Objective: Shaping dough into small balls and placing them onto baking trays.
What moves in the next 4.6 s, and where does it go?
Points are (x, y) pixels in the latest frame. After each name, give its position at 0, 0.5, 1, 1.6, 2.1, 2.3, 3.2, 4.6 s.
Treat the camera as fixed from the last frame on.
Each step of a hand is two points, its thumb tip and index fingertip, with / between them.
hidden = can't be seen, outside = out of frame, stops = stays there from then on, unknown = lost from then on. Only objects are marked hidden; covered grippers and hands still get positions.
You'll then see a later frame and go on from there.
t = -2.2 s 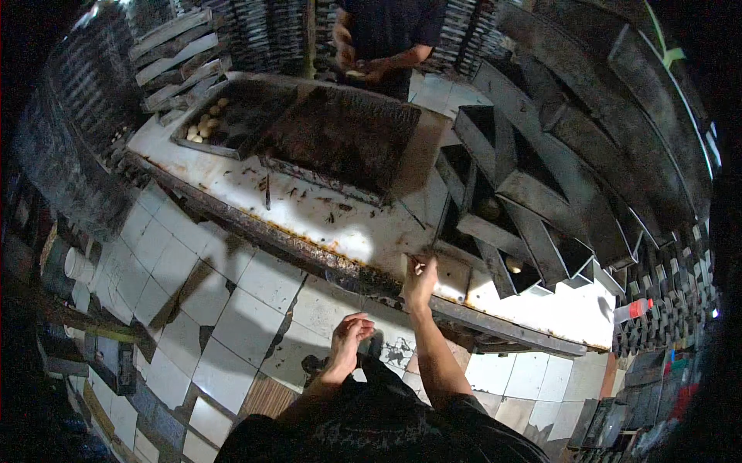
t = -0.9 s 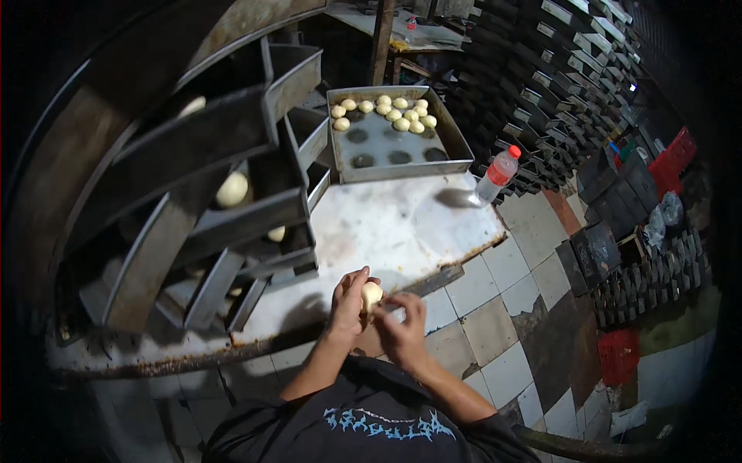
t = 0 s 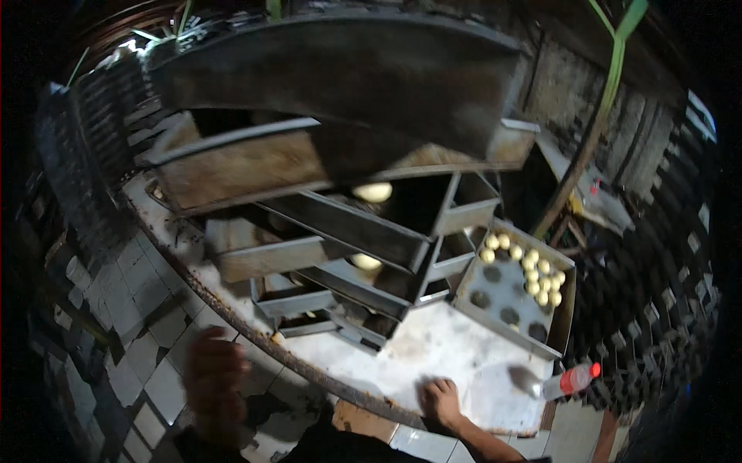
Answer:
pale dough ball: (502, 341) (586, 261) (334, 62) stops
pale dough ball: hidden hidden hidden (525, 290) (455, 342) (268, 393) (227, 275) (196, 290)
left hand: (228, 403)/(228, 365) (183, 195)/(178, 207) (168, 209)/(175, 213) (174, 298)/(153, 283) (330, 397)/(356, 395) (265, 395)/(273, 388) (209, 273)/(215, 266) (179, 284)/(189, 274)
right hand: (425, 387)/(427, 383) (580, 279)/(571, 255) outside (534, 272)/(536, 268) (449, 350)/(474, 324) (273, 414)/(278, 396) (225, 225)/(226, 221) (183, 259)/(185, 266)

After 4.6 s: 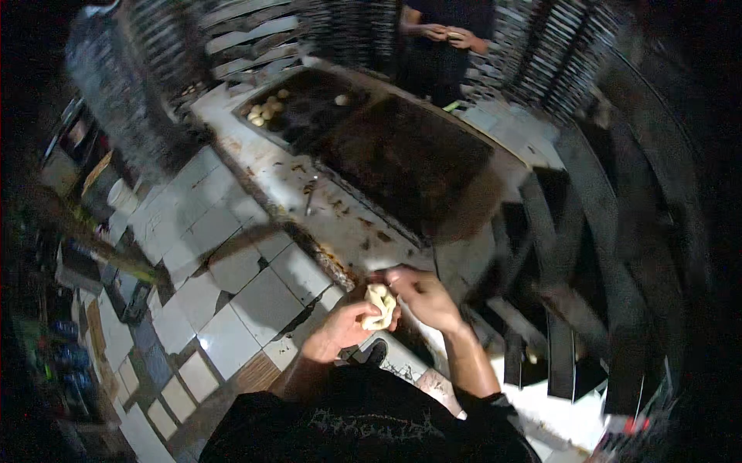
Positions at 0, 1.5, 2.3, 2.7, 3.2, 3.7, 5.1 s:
pale dough ball: (378, 307) hidden hidden (705, 177) stops
pale dough ball: (615, 370) (615, 370) (615, 370) (615, 370) (615, 370) (632, 439) (352, 257)
right hand: (391, 283)/(384, 285) (551, 400)/(554, 399) unknown

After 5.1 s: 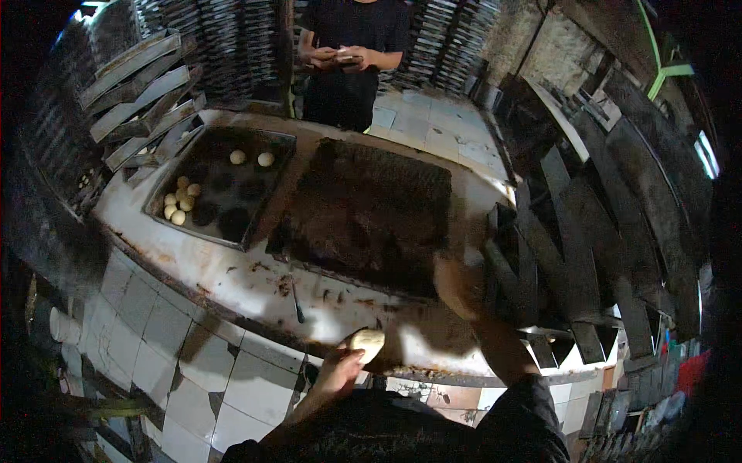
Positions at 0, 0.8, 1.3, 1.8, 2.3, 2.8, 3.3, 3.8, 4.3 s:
pale dough ball: (366, 344) (365, 304) (436, 402) (522, 414) (576, 345) (601, 320) (636, 273) (679, 176) hidden
thin metal filling spatula: hidden (439, 304) (479, 338) hidden hidden hidden hidden hidden hidden
left hand: (360, 353)/(362, 340) (342, 310)/(358, 292) (437, 399)/(429, 367) (519, 420)/(522, 410) (574, 355)/(580, 336) (647, 400)/(652, 378) (676, 315)/(681, 299) (674, 317)/(673, 309) (670, 332)/(685, 306)
right hand: (439, 253)/(444, 249) (439, 319)/(439, 306) (446, 389)/(441, 389) (529, 422)/(530, 412) (581, 340)/(578, 341) (563, 351)/(562, 350) unknown

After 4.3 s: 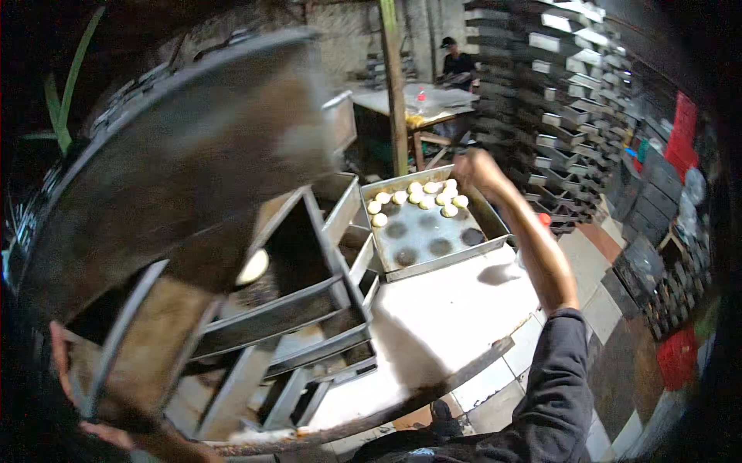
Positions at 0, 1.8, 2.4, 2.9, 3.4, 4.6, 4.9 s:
pale dough ball: hidden outside (196, 431) (150, 397) (186, 441) hidden hidden
thin metal filling spatula: hidden hidden hidden (179, 395) (203, 398) hidden hidden
left hand: (117, 407)/(79, 373) outside (192, 435)/(197, 425) (143, 397)/(148, 389) (182, 442)/(182, 429) (438, 360)/(431, 341) (349, 442)/(337, 424)
right hand: (465, 158)/(466, 155) (220, 386)/(220, 381) (195, 350)/(199, 342) (180, 405)/(177, 398) (204, 414)/(204, 405) (440, 341)/(439, 338) (450, 359)/(443, 354)

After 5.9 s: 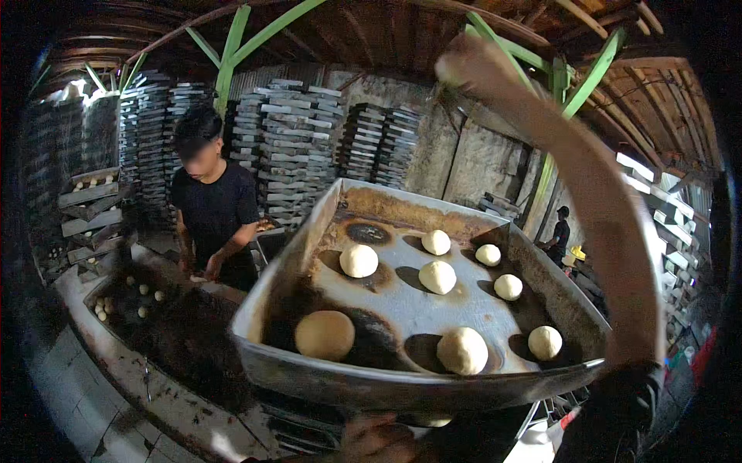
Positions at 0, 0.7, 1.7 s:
deep metal baking tray: (417, 295) (406, 301) (471, 369)
left hand: (423, 453)/(429, 434) (458, 457)/(431, 424) outside
right hand: (444, 61)/(445, 53) (571, 318)/(575, 277) outside

